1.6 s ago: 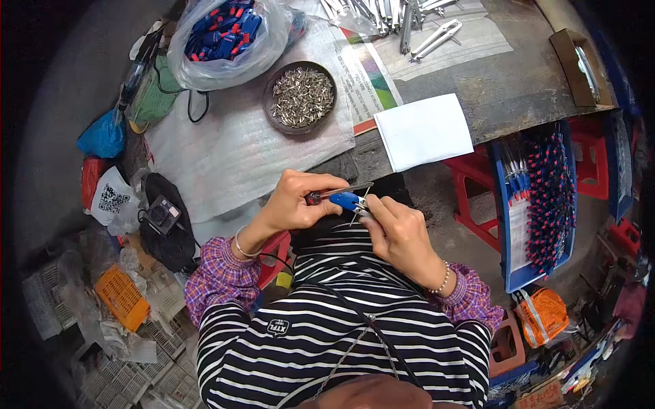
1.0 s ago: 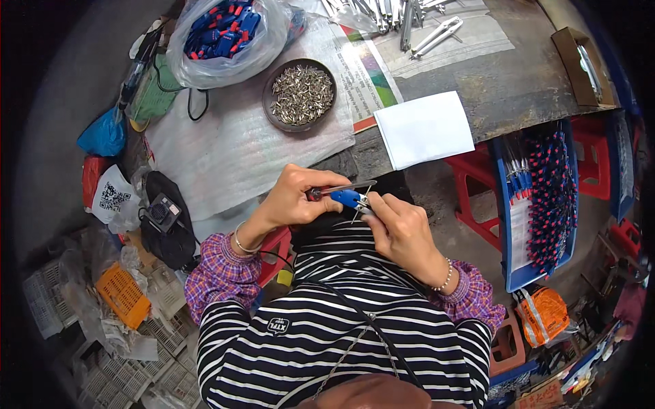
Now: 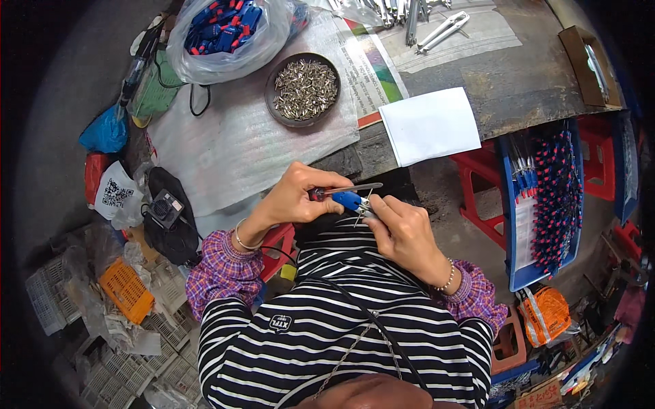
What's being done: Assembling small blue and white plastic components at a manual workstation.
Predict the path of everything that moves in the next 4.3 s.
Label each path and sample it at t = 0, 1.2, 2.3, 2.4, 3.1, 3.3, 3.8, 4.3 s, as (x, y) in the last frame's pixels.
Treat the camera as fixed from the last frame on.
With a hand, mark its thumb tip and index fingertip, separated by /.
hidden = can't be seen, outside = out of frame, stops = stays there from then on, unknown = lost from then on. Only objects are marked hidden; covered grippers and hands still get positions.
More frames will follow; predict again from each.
red-handled screwdriver: (338, 190) (334, 201) (332, 197) (332, 196) (296, 84) (311, 83) (285, 81) (272, 65)
metal compass with blue and red head: (360, 206) (362, 207) (360, 207) (360, 206) (368, 212) (369, 210) (375, 210) (381, 216)
left hand: (341, 211)/(348, 187) (346, 213)/(352, 191) (342, 211)/(348, 191) (342, 211)/(348, 191) (299, 104)/(299, 85) (304, 98)/(303, 82) (288, 85)/(291, 77) (278, 79)/(278, 74)
right hand: (371, 221)/(373, 201) (376, 220)/(375, 199) (372, 221)/(371, 200) (372, 221)/(371, 199) (365, 221)/(362, 202) (361, 219)/(360, 199) (371, 216)/(366, 204) (374, 221)/(370, 209)

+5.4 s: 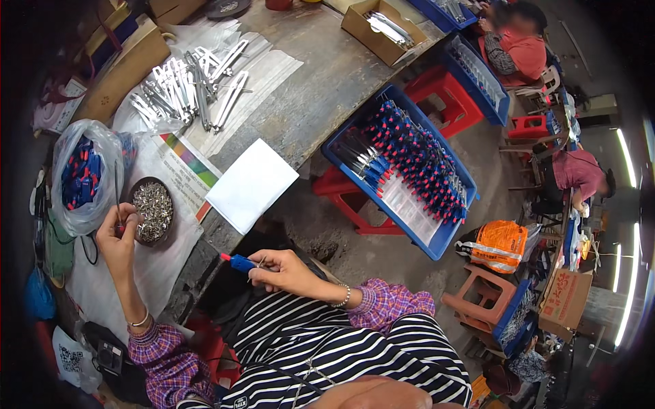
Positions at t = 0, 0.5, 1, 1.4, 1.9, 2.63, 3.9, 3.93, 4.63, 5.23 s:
red-handled screwdriver: (118, 207) (152, 243) (206, 238) (211, 235) (218, 242) (211, 244) (124, 203) (122, 204) (210, 245) (247, 243)
left hand: (131, 213)/(133, 209) (168, 240)/(166, 235) (227, 258)/(229, 253) (235, 263)/(233, 258) (242, 267)/(236, 260) (245, 268)/(232, 249) (137, 217)/(136, 213) (136, 217)/(135, 213) (225, 258)/(218, 252) (236, 263)/(228, 262)
right hand: (251, 274)/(245, 264) (261, 269)/(253, 250) (261, 274)/(251, 256) (262, 274)/(251, 258) (262, 276)/(249, 263) (264, 278)/(250, 258) (250, 283)/(237, 268) (250, 283)/(237, 269) (262, 275)/(252, 255) (259, 278)/(249, 256)

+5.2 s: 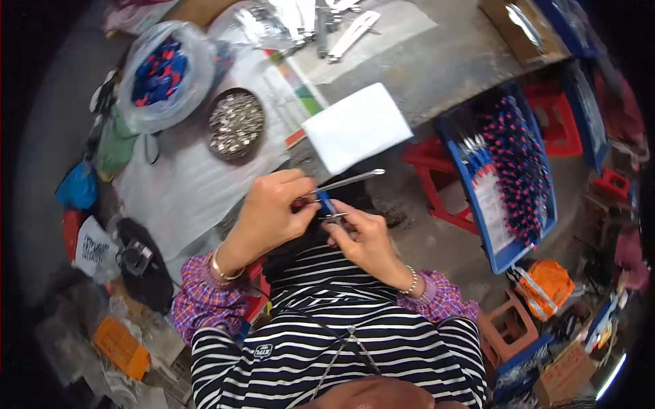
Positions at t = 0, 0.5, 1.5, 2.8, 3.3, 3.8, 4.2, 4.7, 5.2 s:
red-handled screwdriver: (333, 186) (326, 189) (336, 195) (311, 172) (323, 186) (336, 195) (327, 186) (291, 131) (242, 234)
metal compass with blue and red head: (332, 215) (326, 217) (335, 218) (334, 224) (341, 227) (344, 230) (349, 219) (364, 182) (360, 187)
left hand: (313, 203)/(306, 199) (308, 207)/(301, 202) (312, 204)/(308, 200) (326, 218)/(321, 200) (322, 220)/(323, 201) (333, 225)/(331, 211) (329, 211)/(332, 198) (323, 143)/(329, 134) (339, 193)/(341, 188)
right hand: (329, 226)/(327, 200) (325, 229)/(324, 201) (336, 228)/(331, 200) (333, 235)/(322, 217) (340, 222)/(328, 219) (344, 221)/(334, 228) (349, 204)/(342, 217) (355, 172)/(347, 172) (350, 177)/(343, 181)

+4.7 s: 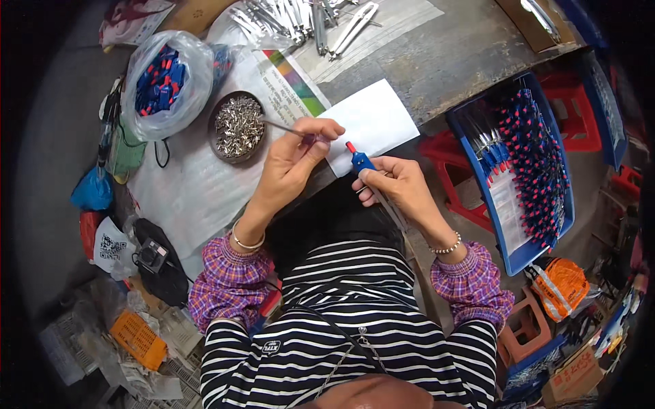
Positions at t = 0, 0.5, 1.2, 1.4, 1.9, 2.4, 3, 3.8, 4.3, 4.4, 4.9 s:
red-handled screwdriver: (295, 133) (240, 242) (277, 158) (266, 139) (362, 177) (284, 141) (155, 182) (145, 177) (141, 173) stops
metal compass with blue and red head: (374, 181) (374, 183) (366, 184) (367, 188) (371, 206) (355, 207) (147, 240) (148, 207) (145, 217) (142, 218) (125, 204)
left hand: (327, 144)/(334, 134) (339, 199)/(339, 195) (336, 168)/(338, 161) (310, 158)/(315, 153) (363, 182)/(371, 174) (312, 167)/(315, 157) (166, 181)/(170, 175) (154, 179)/(149, 182) (155, 187)/(150, 186) (147, 184)/(142, 184) (140, 191)/(138, 185)
right hand: (364, 172)/(356, 171) (359, 177)/(352, 180) (359, 174)/(351, 179) (366, 174)/(354, 178) (358, 178)/(353, 181) (348, 203)/(343, 189) (319, 224)/(314, 175) (330, 213)/(322, 191) (333, 214)/(323, 197) (335, 215)/(325, 198) (323, 212)/(309, 193)

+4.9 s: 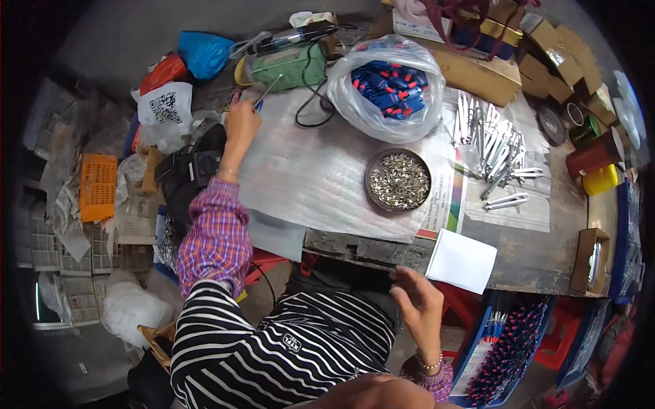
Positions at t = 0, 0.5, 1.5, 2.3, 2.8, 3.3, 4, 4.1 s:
red-handled screwdriver: (264, 94) (386, 66) (360, 23) (344, 100) (331, 136) (311, 106) stops
left hand: (252, 109)/(255, 102) (368, 69)/(376, 59) (369, 40)/(369, 43) (339, 103)/(345, 92) (325, 129)/(336, 118) (312, 115)/(318, 107) (319, 112)/(324, 109) (325, 116)/(331, 112)
right hand: (397, 290)/(401, 271) (424, 115)/(419, 91) (425, 64)/(420, 66) (437, 124)/(428, 108) (434, 150)/(427, 135) (424, 138)/(420, 123) (517, 181)/(518, 168) (528, 189)/(529, 175)

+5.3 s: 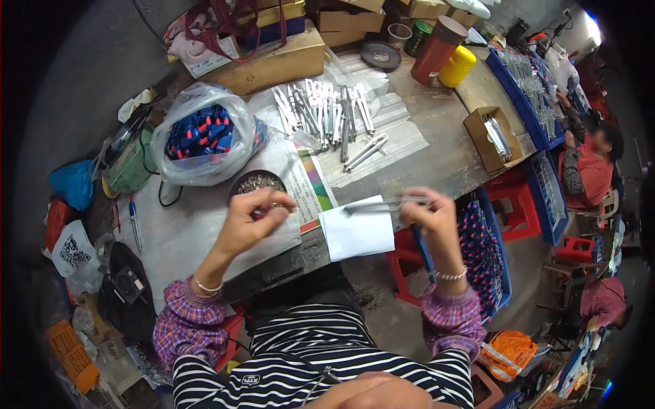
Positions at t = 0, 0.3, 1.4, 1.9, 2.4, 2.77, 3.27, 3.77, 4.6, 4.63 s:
red-handled screwdriver: (268, 210) (330, 230) (332, 233) (318, 215) (202, 132) (198, 179) (193, 179) (176, 139) stops
bare silver metal compass: (387, 204) (358, 241) (356, 258) (356, 261) (338, 280) (239, 199) (247, 184) (247, 182) (248, 199) (252, 206)
left hand: (283, 214)/(289, 207) (329, 251)/(334, 243) (340, 241)/(345, 238) (338, 236)/(341, 230) (201, 146)/(202, 138) (197, 188)/(196, 178) (196, 191)/(197, 182) (180, 155)/(172, 146) (188, 153)/(181, 145) (188, 154)/(182, 146)
right hand: (405, 206)/(399, 195) (365, 236)/(359, 226) (354, 268)/(360, 268) (356, 273)/(355, 270) (338, 289)/(338, 287) (270, 202)/(269, 191) (270, 183)/(270, 178) (273, 180)/(269, 175) (263, 206)/(271, 197) (267, 215)/(275, 205)

